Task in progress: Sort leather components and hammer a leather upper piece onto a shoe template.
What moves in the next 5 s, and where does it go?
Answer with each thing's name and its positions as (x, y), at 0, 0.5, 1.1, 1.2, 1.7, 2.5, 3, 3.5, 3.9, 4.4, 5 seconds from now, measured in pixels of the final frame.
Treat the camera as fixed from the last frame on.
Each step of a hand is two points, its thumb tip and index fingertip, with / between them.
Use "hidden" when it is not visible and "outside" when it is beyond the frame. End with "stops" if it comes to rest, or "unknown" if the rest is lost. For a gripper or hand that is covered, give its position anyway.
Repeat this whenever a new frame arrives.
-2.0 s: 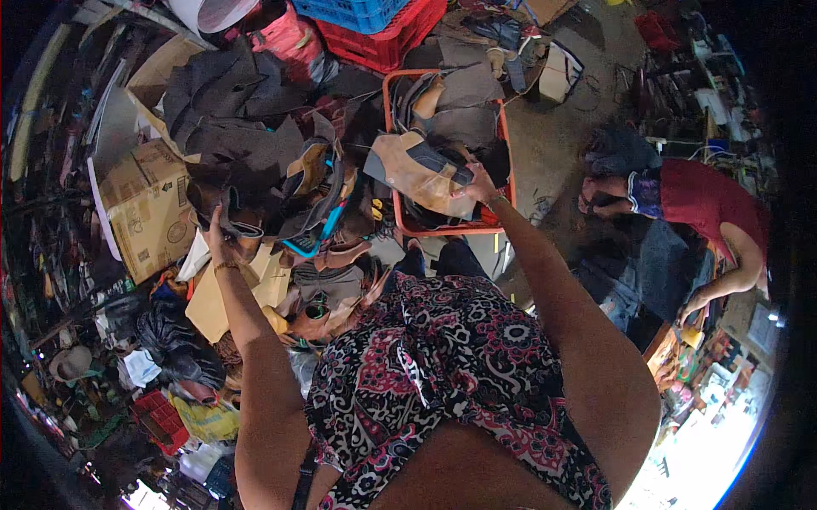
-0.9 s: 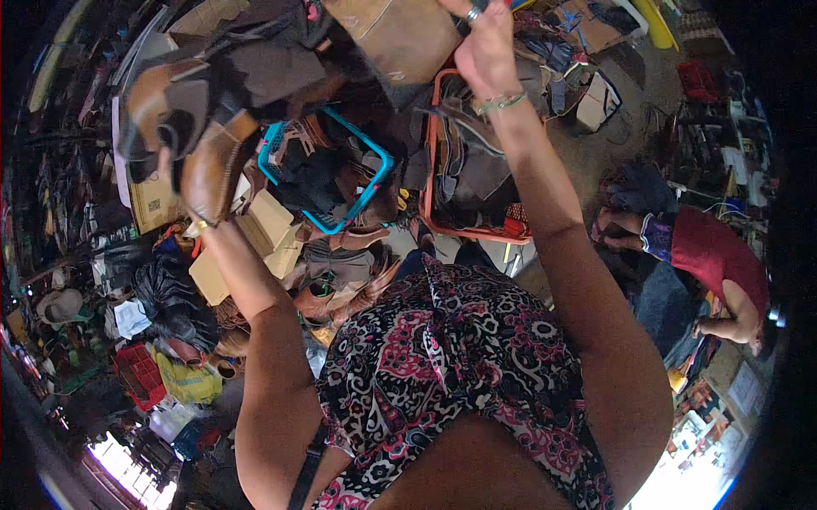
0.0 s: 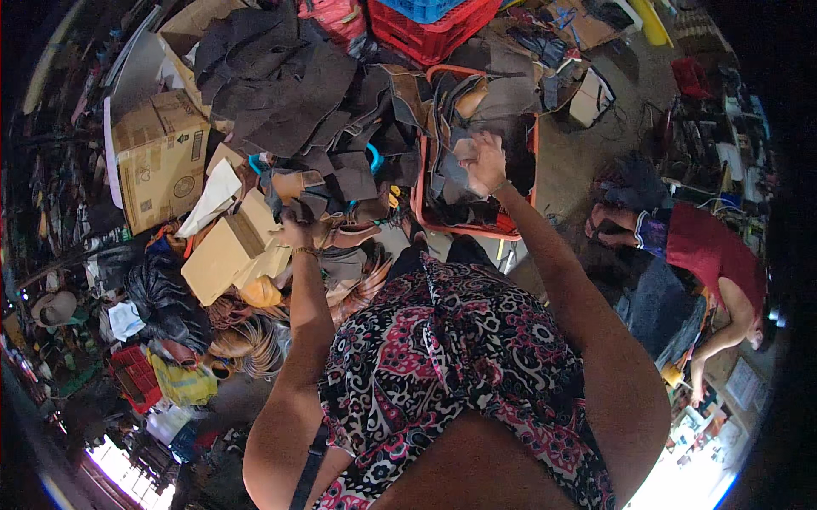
bunch of tan and dark leather uppers: (301, 194) (284, 206) (295, 158) (290, 181) (290, 181) (290, 181) hidden hidden hidden hidden hidden
tan leather upper with dark panel: (428, 115) (366, 127) (378, 68) (378, 68) (378, 68) (378, 68) hidden hidden hidden hidden hidden
large bunch of grey and tan leather uppers: (483, 115) (483, 115) (461, 162) (429, 171) (450, 160) (437, 153) (389, 121) (221, 101) (291, 140) (341, 131) (327, 138)
bunch of grey and tan leather uppers: hidden hidden hidden hidden hidden hidden hidden hidden hidden (462, 169) (455, 148)
left hand: (284, 207)/(278, 214) (389, 172)/(364, 144) (246, 171)/(232, 174) (248, 170)/(219, 182) (413, 156)/(383, 129) (372, 136)/(372, 120) (211, 107)/(213, 75) (68, 172)/(62, 157) (212, 148)/(212, 129) (271, 156)/(267, 120) (431, 164)/(447, 145)
right hand: (465, 160)/(467, 132) (317, 64)/(328, 52) (491, 207)/(488, 210) (479, 209)/(478, 213) (465, 221)/(471, 228) (470, 216)/(473, 214) (482, 170)/(484, 164) outside (229, 73)/(253, 57) (470, 149)/(478, 139) (474, 150)/(492, 118)

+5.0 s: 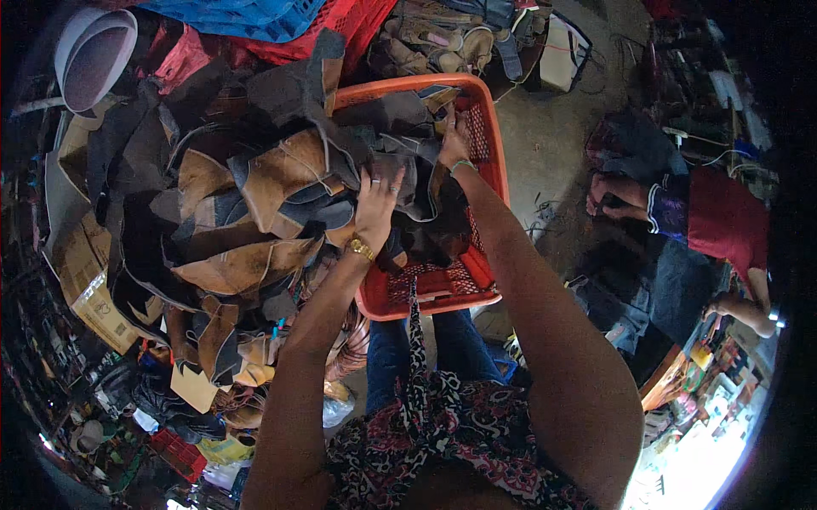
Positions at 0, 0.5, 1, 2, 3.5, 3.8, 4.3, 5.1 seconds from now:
bunch of grey and tan leather uppers: (408, 159) (398, 157) (389, 177) (164, 164) (170, 180) (170, 180) hidden hidden
bunch of dark grey and tan leather uppers: (428, 236) (428, 236) (428, 236) (428, 236) (394, 190) (368, 210) (72, 206) (190, 195)
left hand: (381, 197)/(395, 168) (382, 212)/(387, 188) (323, 214)/(334, 171) (155, 252)/(137, 240) (395, 258)/(379, 197) (396, 301)/(397, 238) (145, 379)/(121, 356) (195, 289)/(168, 267)
right hand: (435, 149)/(445, 105) (432, 152)/(426, 136) (499, 143)/(497, 130) (139, 183)/(120, 120) (418, 226)/(428, 211) (403, 250)/(417, 229) (101, 398)/(70, 387) (251, 245)/(237, 218)

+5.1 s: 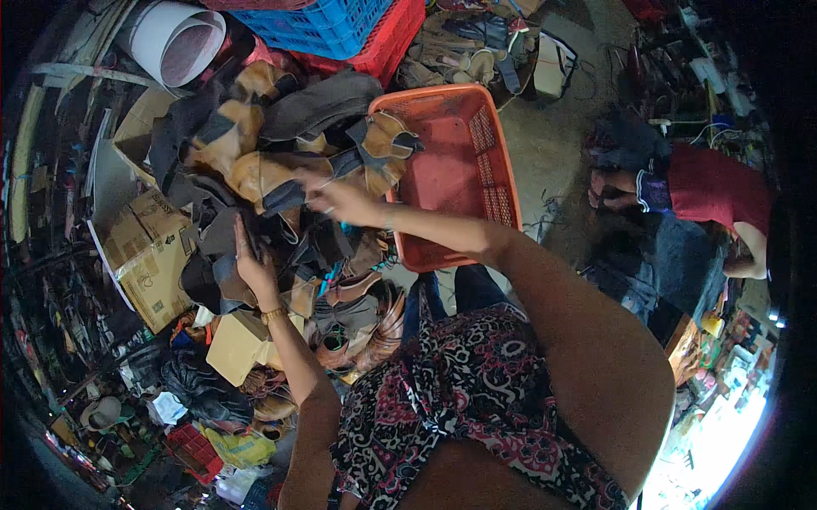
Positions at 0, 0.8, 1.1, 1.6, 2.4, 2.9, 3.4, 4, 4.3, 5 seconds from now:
bunch of dark grey and tan leather uppers: (262, 172) (281, 171) (242, 197) (256, 184) (281, 195) (281, 195) (281, 195) hidden hidden hidden
left hand: (245, 269)/(223, 248) (263, 254)/(235, 231) (256, 270)/(225, 254) (272, 255)/(241, 233) (437, 231)/(446, 212) (519, 265)/(519, 263) (544, 288)/(546, 296) (526, 272)/(528, 268) (526, 290)/(529, 295) (530, 258)/(521, 260)
right hand: (295, 231)/(284, 209) (368, 138)/(384, 126) (277, 154)/(287, 121) (373, 196)/(376, 180) (459, 233)/(457, 202) (533, 292)/(547, 258) (548, 306)/(577, 276) (540, 311)/(559, 281) (537, 311)/(553, 282) (553, 295)/(547, 264)

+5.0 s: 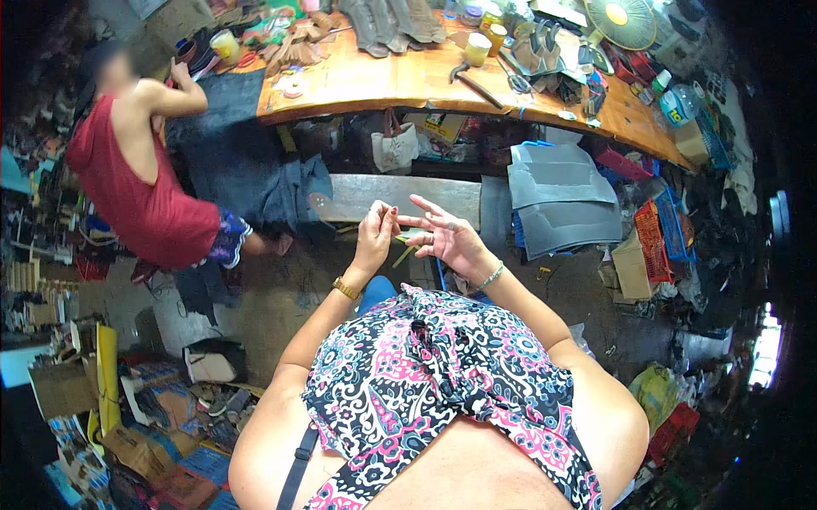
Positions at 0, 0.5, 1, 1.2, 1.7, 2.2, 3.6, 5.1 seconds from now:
brown leather upper with grey lining: (398, 20) (398, 20) (398, 20) (398, 20) (398, 20) (398, 20) (398, 20) (392, 4)
left hand: (393, 209)/(392, 218) (334, 182)/(326, 184) (279, 217)/(254, 204) (285, 227)/(261, 214) (314, 232)/(294, 212) (346, 226)/(334, 197) (332, 198)/(320, 166) (388, 37)/(356, 23)
right hand: (430, 216)/(413, 199) (490, 202)/(472, 208) (491, 201)/(486, 202) (483, 211)/(481, 219) (446, 224)/(457, 242) (448, 222)/(453, 230) (405, 199)/(409, 170) (426, 168)/(417, 134)

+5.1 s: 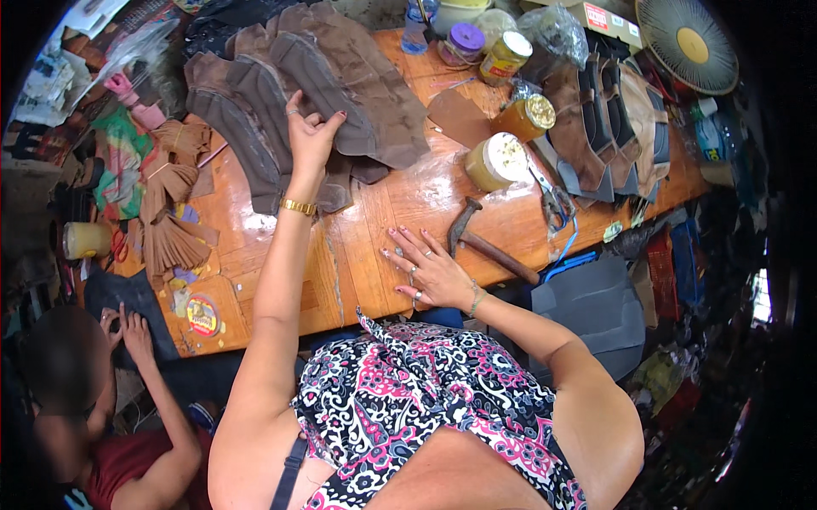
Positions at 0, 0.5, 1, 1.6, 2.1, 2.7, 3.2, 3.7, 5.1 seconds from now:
brown leather upper with grey lining: (334, 89) (376, 163) (337, 208) (308, 223) stops
dark grey foam sheet: (590, 306) (590, 306) (590, 306) (536, 265) (388, 264) (354, 276) (366, 276) (380, 263) (404, 283)
left hand: (349, 111)/(309, 90) (373, 173)/(357, 142) (326, 223)/(316, 204) (377, 254)/(366, 219) (423, 266)/(424, 216) (345, 254)/(341, 241) (340, 253)/(339, 241) (322, 223)/(343, 217) (380, 213)/(369, 199)
right hand: (400, 287)/(388, 247) (421, 252)/(419, 234) (548, 257)/(564, 249) (567, 253)/(608, 248) (424, 243)/(467, 194) (441, 248)/(449, 238) (438, 240)/(442, 232) (451, 230)/(451, 230) (515, 288)/(497, 230)

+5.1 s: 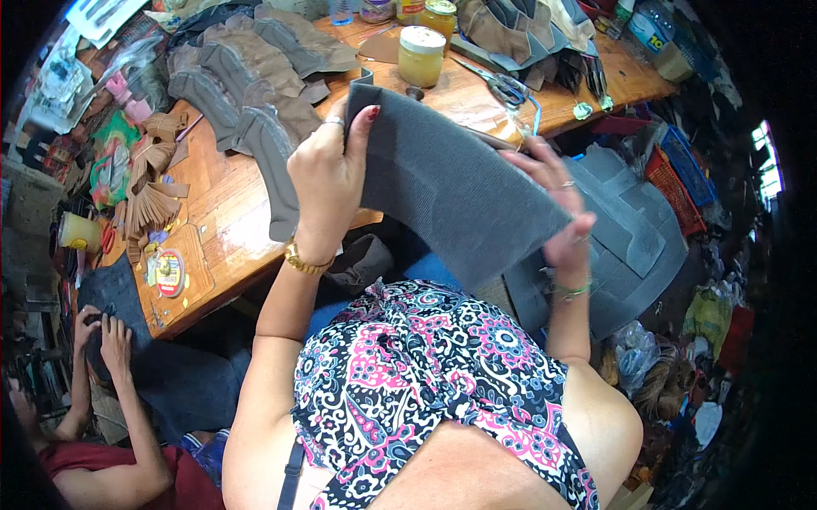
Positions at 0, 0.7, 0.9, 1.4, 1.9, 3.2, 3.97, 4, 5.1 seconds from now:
brown leather upper with grey lining: (281, 159) (281, 159) (281, 159) (281, 159) (281, 159) (281, 159) (285, 185) (283, 186) (311, 227)
dark grey foam sheet: (440, 185) (311, 181) (315, 191) (327, 182) (341, 188) (350, 174) (352, 125) (339, 123) (284, 170)
left hand: (365, 113)/(346, 100) (207, 197)/(238, 174) (244, 205)/(242, 182) (274, 196)/(257, 174) (253, 184)/(259, 174) (292, 210)/(288, 191) (291, 238)/(290, 206) (284, 234)/(286, 205) (288, 237)/(292, 222)
right hand: (600, 216)/(543, 140) (377, 135)/(385, 112) (369, 141)/(386, 123) (379, 135)/(411, 95) (397, 147)/(412, 123) (411, 134)/(424, 118) (396, 79)/(390, 58) (378, 78)/(365, 56) (271, 136)/(255, 125)

